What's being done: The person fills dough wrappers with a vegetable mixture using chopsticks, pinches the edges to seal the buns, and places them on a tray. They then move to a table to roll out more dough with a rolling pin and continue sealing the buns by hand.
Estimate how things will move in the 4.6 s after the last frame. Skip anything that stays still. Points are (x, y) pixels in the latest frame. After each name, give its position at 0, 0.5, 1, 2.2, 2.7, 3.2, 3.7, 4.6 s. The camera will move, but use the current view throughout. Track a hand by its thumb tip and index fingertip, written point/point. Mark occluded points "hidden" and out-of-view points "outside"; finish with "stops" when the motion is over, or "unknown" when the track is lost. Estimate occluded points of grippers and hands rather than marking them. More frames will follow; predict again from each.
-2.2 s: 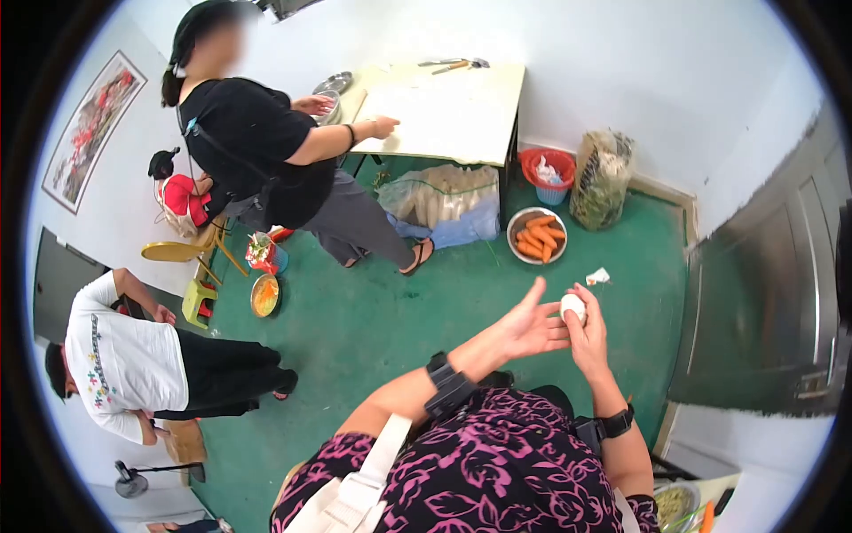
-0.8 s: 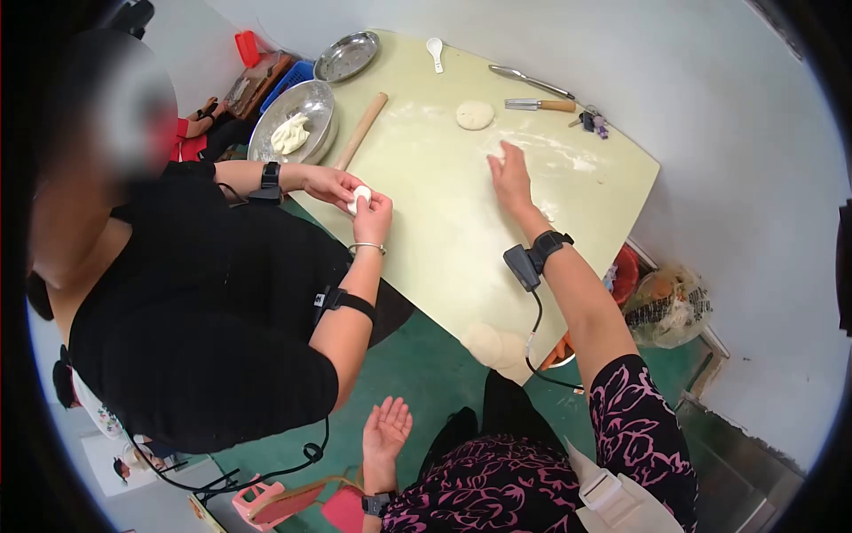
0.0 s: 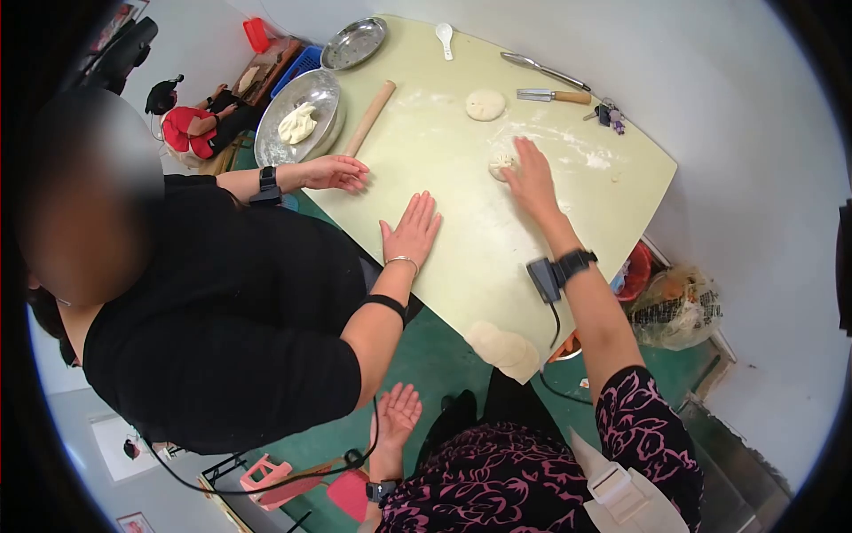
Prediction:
round dough wrapper: (513, 353) (513, 353) (482, 342) (504, 483) outside outside outside outside
left hand: (385, 393)/(399, 386) (427, 362)/(437, 360) (469, 336)/(478, 344) (508, 482)/(519, 478) outside outside outside outside
right hand: (505, 167)/(516, 144) (535, 338)/(550, 321) (483, 350)/(495, 337) (531, 491)/(532, 480) outside outside outside outside

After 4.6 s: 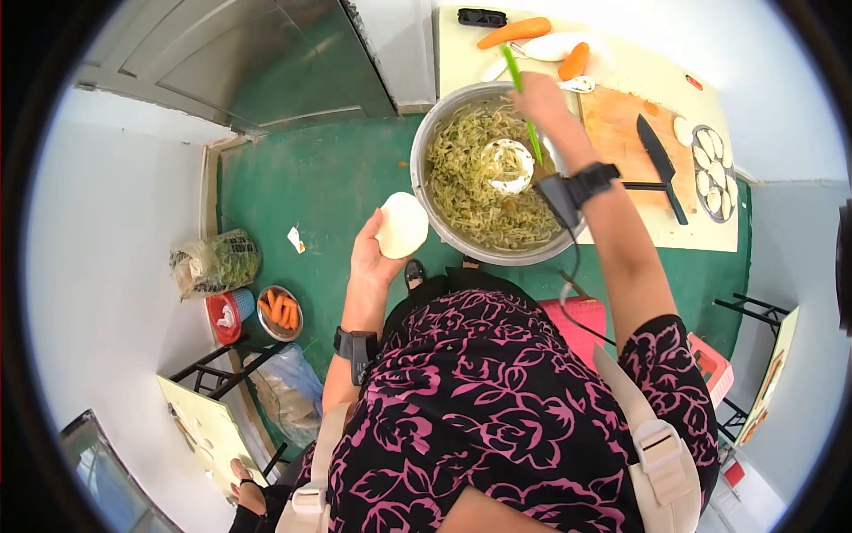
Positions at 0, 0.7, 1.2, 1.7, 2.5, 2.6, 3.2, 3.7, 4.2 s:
round dough wrapper: (401, 225) (405, 217) (405, 222) (397, 230) (412, 188) (424, 181) (462, 175) (469, 187) (470, 189)
green chopsticks: (523, 104) (530, 167) (502, 159) (512, 148) (550, 158) (562, 158) (562, 196) (580, 207) (580, 200)
left hand: (379, 209)/(399, 201) (383, 198)/(406, 193) (385, 204)/(407, 198) (375, 211)/(395, 205) (381, 170)/(412, 163) (394, 161)/(426, 154) (446, 154)/(462, 149) (460, 169)/(471, 161) (456, 168)/(470, 164)
right hand: (509, 93)/(522, 90) (528, 167)/(523, 159) (498, 162)/(496, 155) (506, 153)/(506, 148) (572, 152)/(569, 153) (588, 155)/(583, 154) (572, 191)/(567, 187) (589, 199)/(585, 194) (591, 190)/(587, 184)

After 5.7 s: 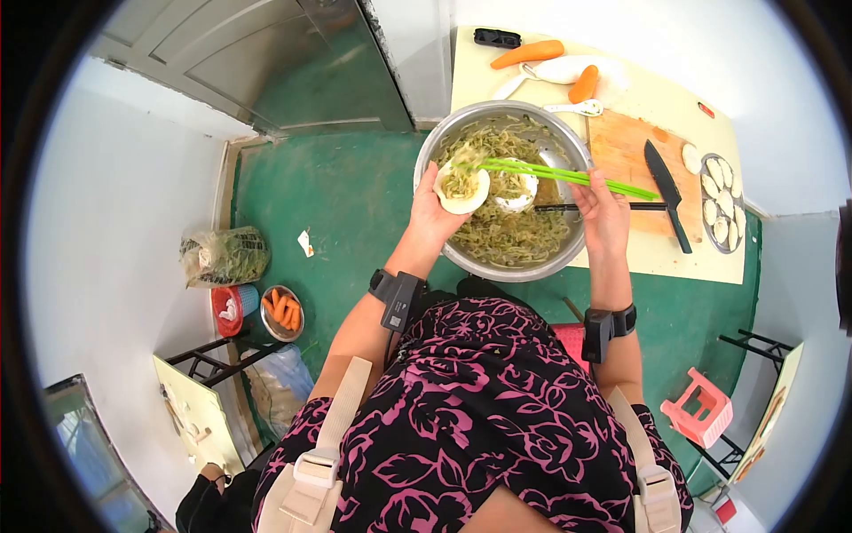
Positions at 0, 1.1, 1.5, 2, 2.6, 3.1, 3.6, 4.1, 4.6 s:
round dough wrapper: (461, 187) (453, 197) (429, 202) (428, 205) (436, 196) (460, 187) (458, 194) (456, 199) (453, 210)
green chopsticks: (568, 177) (573, 192) (543, 181) (544, 174) (563, 178) (553, 199) (575, 200) (594, 184) (569, 122)
left hand: (433, 162)/(463, 156) (447, 182)/(453, 175) (421, 186)/(428, 178) (418, 189)/(427, 182) (424, 180)/(436, 174) (447, 169)/(460, 162) (452, 179)/(460, 171) (454, 186)/(459, 177) (449, 198)/(453, 189)
right hand: (598, 172)/(592, 171) (592, 187)/(589, 180) (538, 176)/(536, 169) (546, 169)/(546, 165) (583, 174)/(577, 171) (578, 195)/(572, 192) (600, 198)/(596, 189) (610, 179)/(606, 175) (563, 110)/(574, 117)

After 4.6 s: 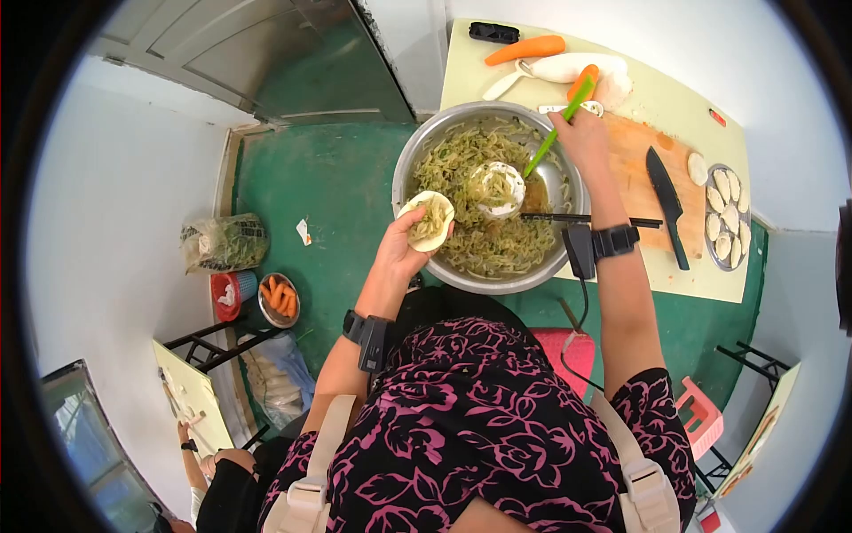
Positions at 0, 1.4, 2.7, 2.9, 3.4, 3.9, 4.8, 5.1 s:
round dough wrapper: (427, 220) (312, 315) (273, 377) (269, 383) (268, 382) (270, 380) (262, 390) (253, 389)
green chopsticks: (558, 128) (505, 146) stops
left hand: (422, 209)/(429, 197) (299, 307)/(314, 290) (267, 368)/(268, 354) (267, 373)/(268, 362) (256, 371)/(264, 354) (252, 376)/(261, 351) (245, 376)/(260, 364) (244, 373)/(253, 358)
right hand: (552, 116)/(565, 122) (331, 315)/(323, 295) (285, 367)/(280, 364) (273, 373)/(266, 365) (275, 375)/(274, 371) (279, 368)/(280, 366) (248, 380)/(247, 377) (243, 386)/(240, 386)

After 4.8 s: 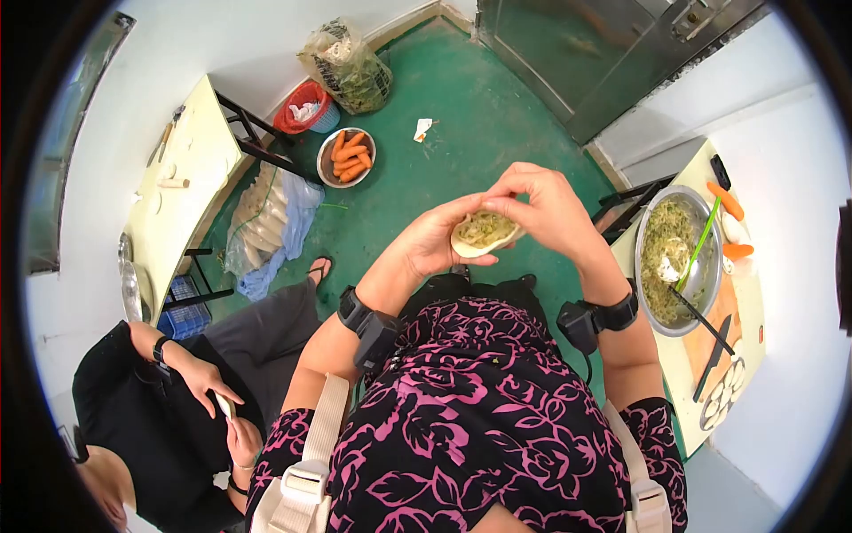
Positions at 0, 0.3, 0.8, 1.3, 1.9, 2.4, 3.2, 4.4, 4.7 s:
round dough wrapper: (485, 231) (473, 217) (476, 213) (473, 219) (476, 217) (480, 226) (479, 227) (491, 229) (491, 229)
left hand: (480, 194)/(506, 203) (474, 190)/(494, 188) (477, 192)/(493, 187) (485, 203)/(496, 199) (481, 200)/(489, 197) (491, 214)/(499, 211) (491, 218)/(500, 210) stops
right hand: (494, 204)/(493, 200) (497, 205)/(495, 201) (512, 216)/(508, 197) (506, 218)/(507, 205) (510, 217)/(514, 213) (507, 224)/(508, 195) (506, 231)/(513, 211) (514, 232)/(519, 205) (515, 231)/(520, 217)

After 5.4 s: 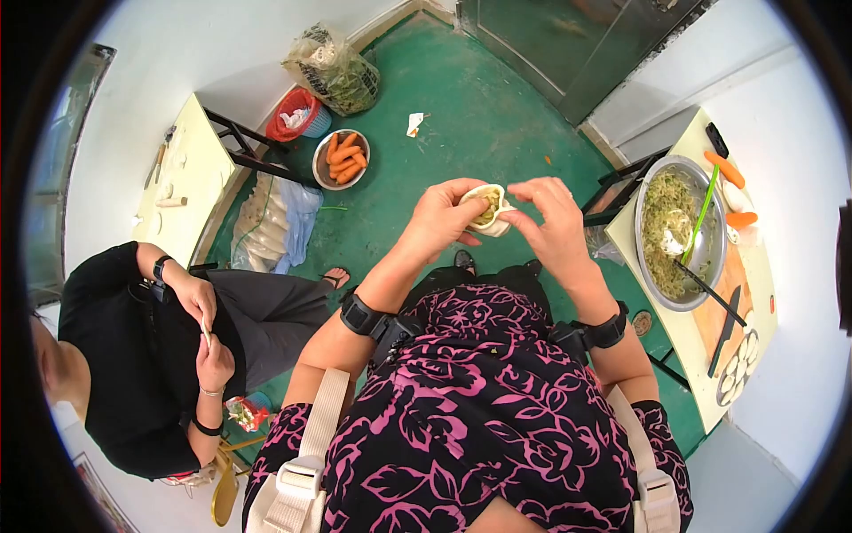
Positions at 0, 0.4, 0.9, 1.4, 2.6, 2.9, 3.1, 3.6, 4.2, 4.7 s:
round dough wrapper: (486, 211) (487, 209) (491, 214) (494, 209) (506, 201) (506, 212) (509, 197) (500, 192) (496, 202) (477, 203)
left hand: (488, 197)/(495, 193) (493, 194)/(497, 192) (493, 198)/(498, 193) (493, 194)/(498, 191) (494, 194)/(499, 184) (499, 200)/(500, 182) (506, 210)/(503, 169) (506, 198)/(513, 169) (503, 199)/(504, 171) (462, 181)/(488, 174)
right hand: (506, 211)/(517, 193) (507, 220)/(518, 209) (507, 214)/(515, 198) (509, 210)/(518, 202) (514, 204)/(520, 175) (518, 206)/(527, 197) (527, 200)/(535, 198) (519, 196)/(530, 190) (510, 204)/(514, 182) (491, 201)/(500, 195)

